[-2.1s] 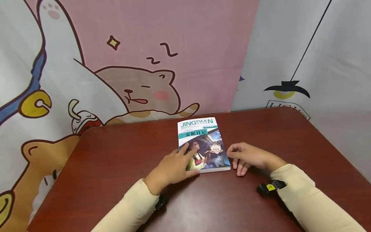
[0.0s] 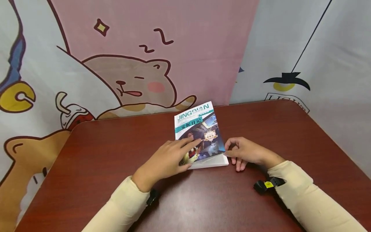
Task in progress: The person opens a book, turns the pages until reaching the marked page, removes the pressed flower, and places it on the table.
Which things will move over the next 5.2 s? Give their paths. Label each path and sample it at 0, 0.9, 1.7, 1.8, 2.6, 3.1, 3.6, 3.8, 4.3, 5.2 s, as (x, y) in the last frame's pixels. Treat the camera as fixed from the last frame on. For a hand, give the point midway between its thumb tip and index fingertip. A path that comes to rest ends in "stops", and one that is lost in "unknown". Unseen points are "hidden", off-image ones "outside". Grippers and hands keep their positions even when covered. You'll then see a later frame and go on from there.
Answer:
paperback book with teal and white illustrated cover: (199, 137) (199, 138) (196, 139) (195, 139) (182, 140) (182, 141) (182, 139) (182, 139) stops
left hand: (200, 152) (196, 140) (188, 143) (184, 144) (160, 148) (165, 156) (182, 152) (195, 154) (200, 156) (200, 156)

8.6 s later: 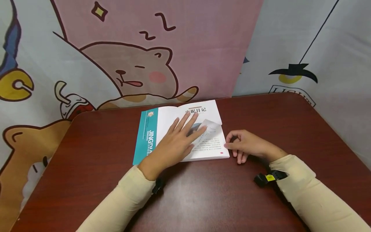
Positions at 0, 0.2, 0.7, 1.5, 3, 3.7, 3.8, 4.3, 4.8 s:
left hand: (203, 137) (202, 139) (201, 139) (198, 140) (191, 141) (192, 140) (191, 141) (198, 143) (201, 148)

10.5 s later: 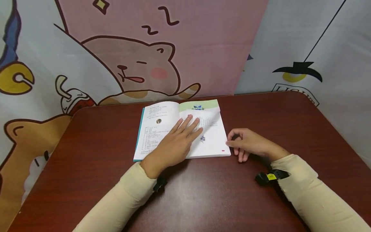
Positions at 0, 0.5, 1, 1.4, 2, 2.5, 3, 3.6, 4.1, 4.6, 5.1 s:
left hand: (200, 135) (198, 138) (197, 139) (196, 139) (193, 138) (193, 137) (202, 144) (204, 147) stops

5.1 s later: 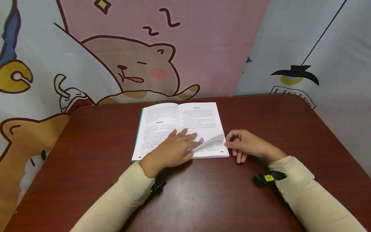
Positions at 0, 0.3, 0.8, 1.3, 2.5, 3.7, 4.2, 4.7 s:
left hand: (202, 147) (201, 145) (203, 138) (202, 141) (198, 142) (198, 142) (199, 144) (196, 142)

